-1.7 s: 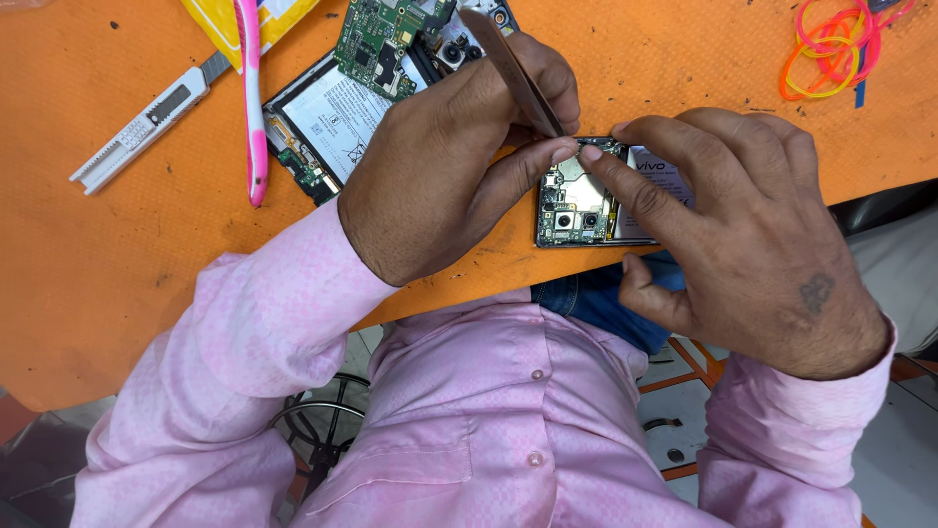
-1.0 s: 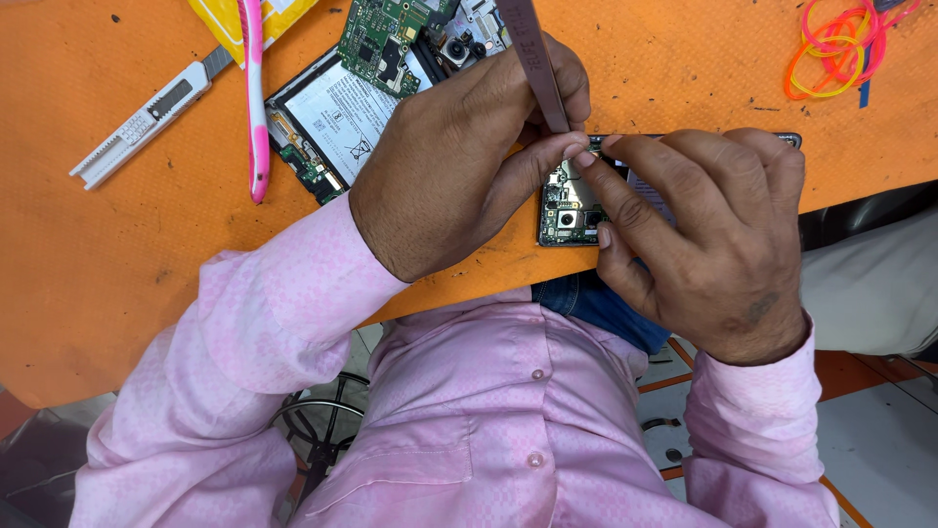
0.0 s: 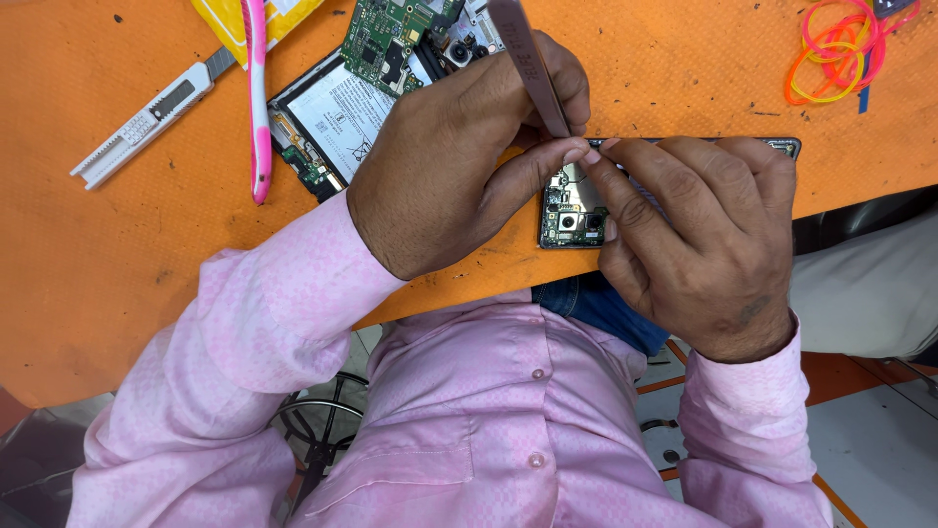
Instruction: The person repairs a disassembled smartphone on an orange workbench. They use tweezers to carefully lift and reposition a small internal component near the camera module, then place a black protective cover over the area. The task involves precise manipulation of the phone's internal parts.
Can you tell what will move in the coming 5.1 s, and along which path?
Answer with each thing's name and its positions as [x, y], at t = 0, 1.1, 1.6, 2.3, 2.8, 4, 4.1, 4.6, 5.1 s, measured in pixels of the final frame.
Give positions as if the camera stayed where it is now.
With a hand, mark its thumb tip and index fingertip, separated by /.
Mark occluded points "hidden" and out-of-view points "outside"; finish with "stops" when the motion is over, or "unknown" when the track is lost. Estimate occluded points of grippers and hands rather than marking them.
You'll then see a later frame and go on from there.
metal tweezers: [536, 75] hidden [545, 68] [548, 67] [550, 67] [543, 65] [541, 65] [530, 57] [530, 57]
right hand: [616, 210]/[588, 154] [611, 207]/[585, 151] [613, 207]/[583, 150] [618, 209]/[583, 151] [615, 207]/[580, 147] [601, 203]/[577, 141] [601, 199]/[576, 139] [601, 191]/[577, 138] [646, 181]/[606, 141]

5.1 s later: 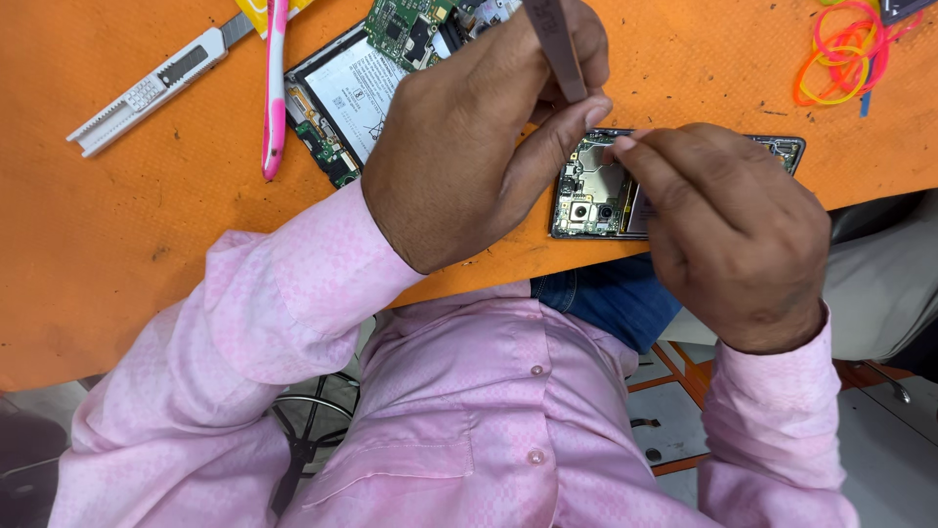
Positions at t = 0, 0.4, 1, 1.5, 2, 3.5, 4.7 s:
metal tweezers: [560, 50] [578, 63] [582, 83] [591, 101] [608, 125] [601, 136] [587, 90]
opened Vivo smartphone: [619, 191] [622, 195] [621, 197] [619, 199] [620, 198] [627, 193] [651, 205]
left hand: [591, 114]/[577, 69] [605, 135]/[597, 85] [609, 149]/[599, 104] [617, 149]/[603, 103] [611, 153]/[600, 108] [593, 152]/[578, 137] [600, 150]/[620, 115]
right hand: [661, 182]/[625, 140] [652, 197]/[617, 146] [648, 189]/[612, 146] [649, 191]/[614, 147] [653, 194]/[617, 150] [662, 202]/[635, 145] [630, 250]/[697, 158]

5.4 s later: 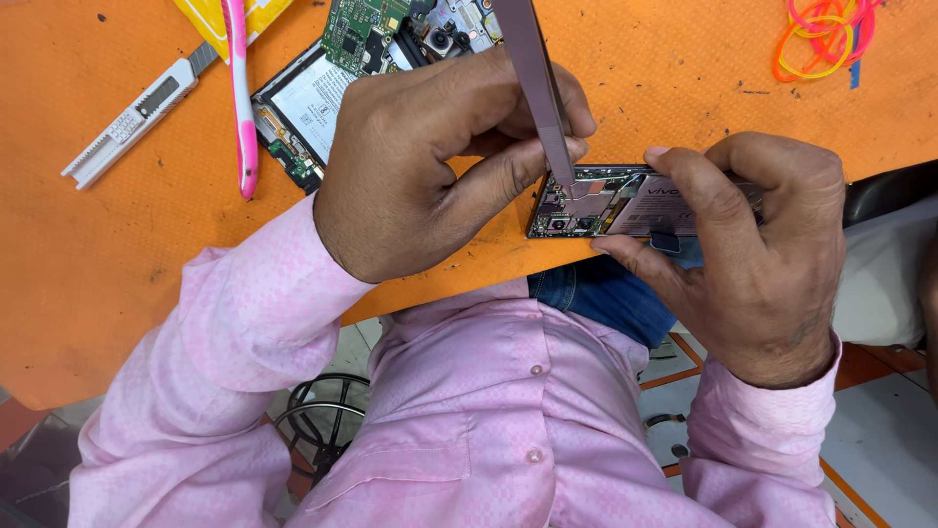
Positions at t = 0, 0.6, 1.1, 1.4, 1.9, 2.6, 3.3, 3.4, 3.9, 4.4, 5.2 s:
metal tweezers: [539, 88] [540, 90] [488, 149] [527, 226] [512, 259] [511, 271] [513, 274] [511, 274] [518, 265] [483, 238] [431, 207]
opened Vivo smartphone: [630, 202] [633, 208] [665, 185] [664, 195] [652, 199] [649, 206] [653, 207] [652, 207] [651, 200] [640, 188] [620, 193]
left hand: [545, 140]/[571, 105] [545, 151]/[566, 120] [535, 187]/[561, 126] [587, 208]/[587, 152] [583, 221]/[591, 180] [585, 231]/[590, 194] [585, 236]/[595, 195] [584, 235]/[594, 194] [588, 229]/[591, 186] [583, 172]/[564, 125] [567, 151]/[554, 128]
right hand: [612, 245]/[669, 156] [601, 245]/[665, 165] [642, 222]/[693, 165] [639, 224]/[687, 168] [626, 201]/[639, 186] [625, 198]/[642, 196] [633, 207]/[650, 203] [632, 207]/[648, 203] [626, 198]/[643, 185] [602, 183]/[624, 140] [614, 195]/[601, 156]

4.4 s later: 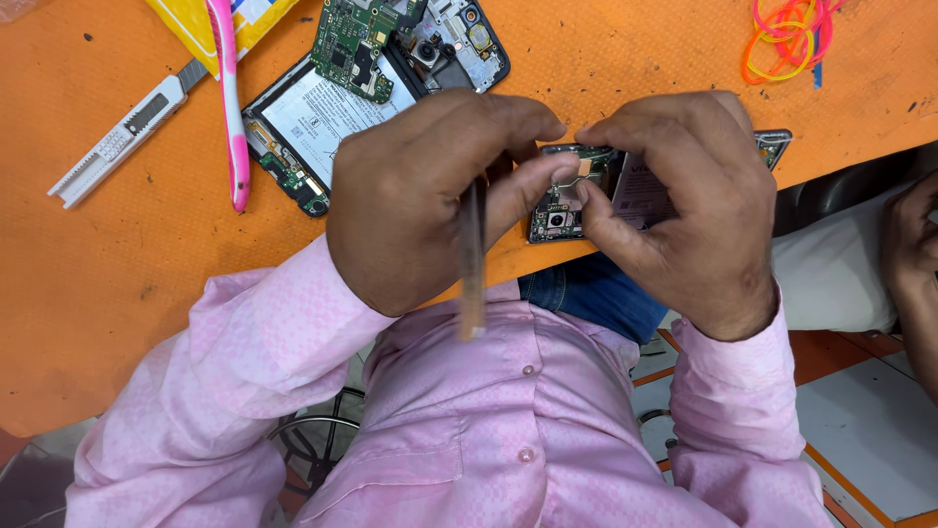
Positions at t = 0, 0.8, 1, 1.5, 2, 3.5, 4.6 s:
metal tweezers: [472, 242] [420, 213] [442, 195] [470, 208] [445, 184] [483, 137] [472, 134]
opened Vivo smartphone: [623, 188] [603, 193] [593, 193] [636, 186] [620, 194] [595, 200] [595, 200]
left hand: [566, 174]/[546, 129] [549, 154]/[537, 132] [561, 144]/[538, 131] [557, 166]/[515, 129] [553, 164]/[544, 112] [575, 158]/[542, 133] [571, 148]/[535, 125]
right hand: [586, 185]/[605, 142] [599, 195]/[583, 158] [590, 186]/[581, 164] [610, 252]/[647, 132] [585, 255]/[624, 148] [554, 242]/[599, 154] [556, 233]/[594, 158]

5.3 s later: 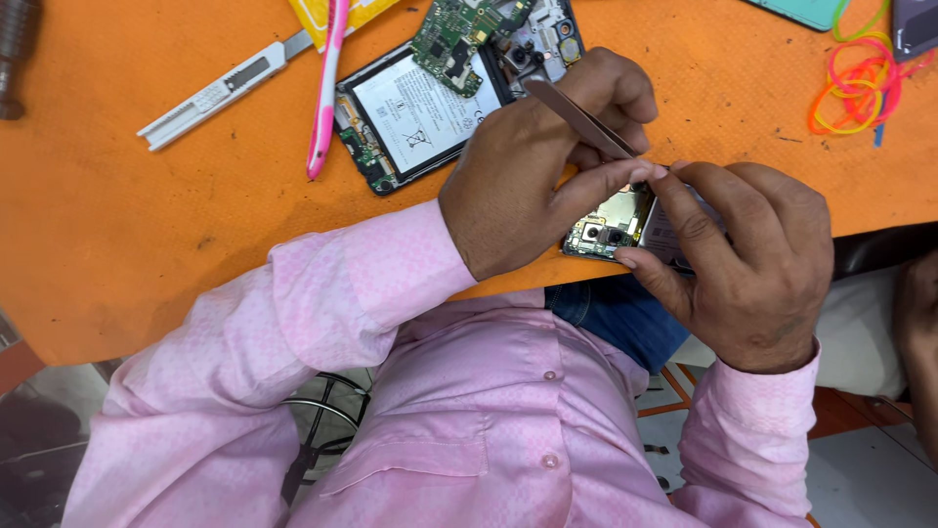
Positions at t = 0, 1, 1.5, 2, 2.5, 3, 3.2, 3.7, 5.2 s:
metal tweezers: [586, 125] [601, 94] [616, 90] stops
left hand: [654, 175]/[640, 110] [659, 164]/[639, 109] [661, 165]/[643, 108] [664, 163]/[639, 113] [661, 160]/[635, 118] [657, 150]/[630, 109] [659, 154]/[632, 106] [660, 153]/[636, 107] [659, 145]/[632, 102]
right hand: [608, 246]/[663, 172] [614, 246]/[663, 174] [616, 242]/[657, 182] [612, 238]/[648, 186] [620, 232]/[663, 180] [634, 214]/[663, 175] [641, 217]/[669, 178] [658, 204]/[661, 170] [668, 213]/[658, 177]

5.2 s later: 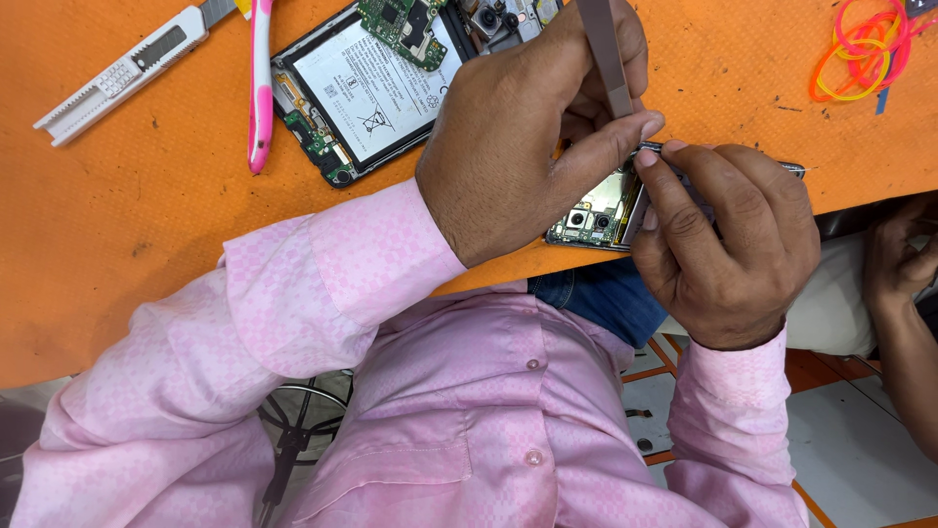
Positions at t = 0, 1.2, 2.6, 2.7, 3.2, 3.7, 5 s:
metal tweezers: [607, 56] [614, 63] [604, 60] [606, 56] [597, 62] [614, 97] [603, 145]
left hand: [651, 121]/[622, 71] [657, 132]/[627, 81] [651, 127]/[621, 82] [653, 126]/[624, 80] [649, 129]/[623, 88] [654, 145]/[629, 106] [650, 157]/[619, 130]

